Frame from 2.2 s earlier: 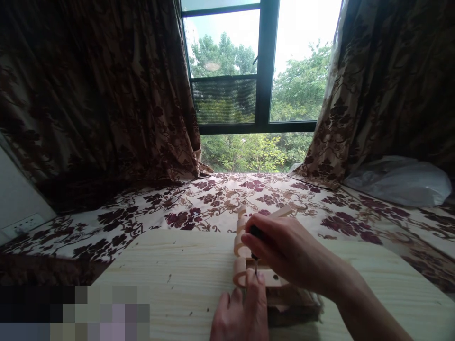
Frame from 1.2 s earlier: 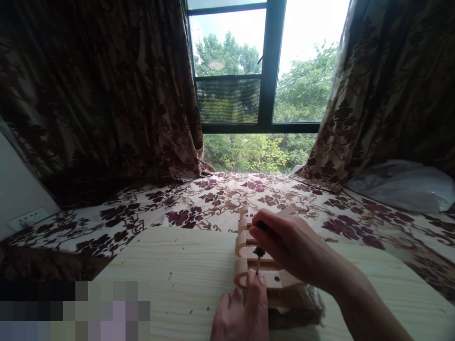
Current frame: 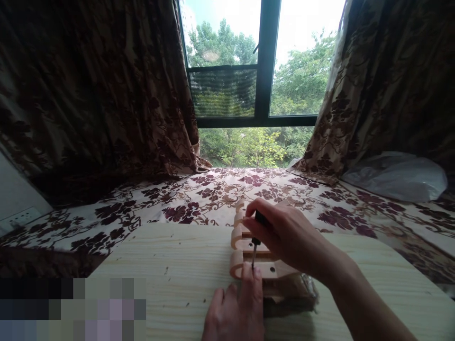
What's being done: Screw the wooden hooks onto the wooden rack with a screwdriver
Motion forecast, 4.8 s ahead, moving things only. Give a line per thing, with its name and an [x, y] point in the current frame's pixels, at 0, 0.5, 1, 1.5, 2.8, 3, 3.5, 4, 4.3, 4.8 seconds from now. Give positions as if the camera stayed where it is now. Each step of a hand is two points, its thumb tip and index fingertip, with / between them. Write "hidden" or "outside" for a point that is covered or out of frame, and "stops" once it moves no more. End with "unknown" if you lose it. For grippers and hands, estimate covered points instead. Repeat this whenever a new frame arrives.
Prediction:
black-handled screwdriver: [256, 241] [256, 241] [255, 238] [257, 236] [254, 240] [253, 240] [254, 238] outside hidden hidden
left hand: [246, 300]/[257, 272] [249, 304]/[256, 273] [247, 303]/[257, 273] [247, 302]/[257, 274] [252, 308]/[257, 275] [251, 313]/[254, 286] [251, 266]/[252, 269] unknown
right hand: [249, 219]/[255, 225] [248, 224]/[255, 227] [247, 218]/[261, 224] [250, 215]/[251, 216] [244, 216]/[260, 226] [243, 216]/[256, 225] [243, 212]/[251, 215] [240, 306]/[253, 287] unknown

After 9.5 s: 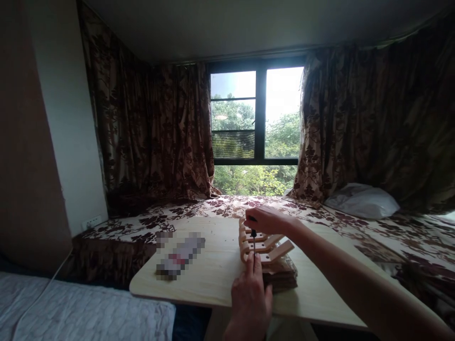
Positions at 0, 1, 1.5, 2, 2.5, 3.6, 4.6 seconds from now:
left hand: [264, 288]/[256, 253] [264, 288]/[257, 254] [264, 288]/[257, 254] [265, 288]/[257, 254] [265, 287]/[257, 254] [266, 296]/[257, 260] [268, 296]/[258, 259]

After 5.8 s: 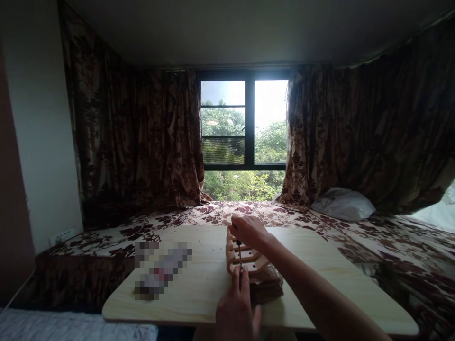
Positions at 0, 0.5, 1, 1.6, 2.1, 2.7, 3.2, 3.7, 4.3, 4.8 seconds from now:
left hand: [252, 311]/[244, 270] [250, 305]/[243, 267] [250, 302]/[243, 266] [250, 300]/[243, 266] [253, 304]/[245, 267] [255, 304]/[246, 267] [254, 303]/[245, 266] stops

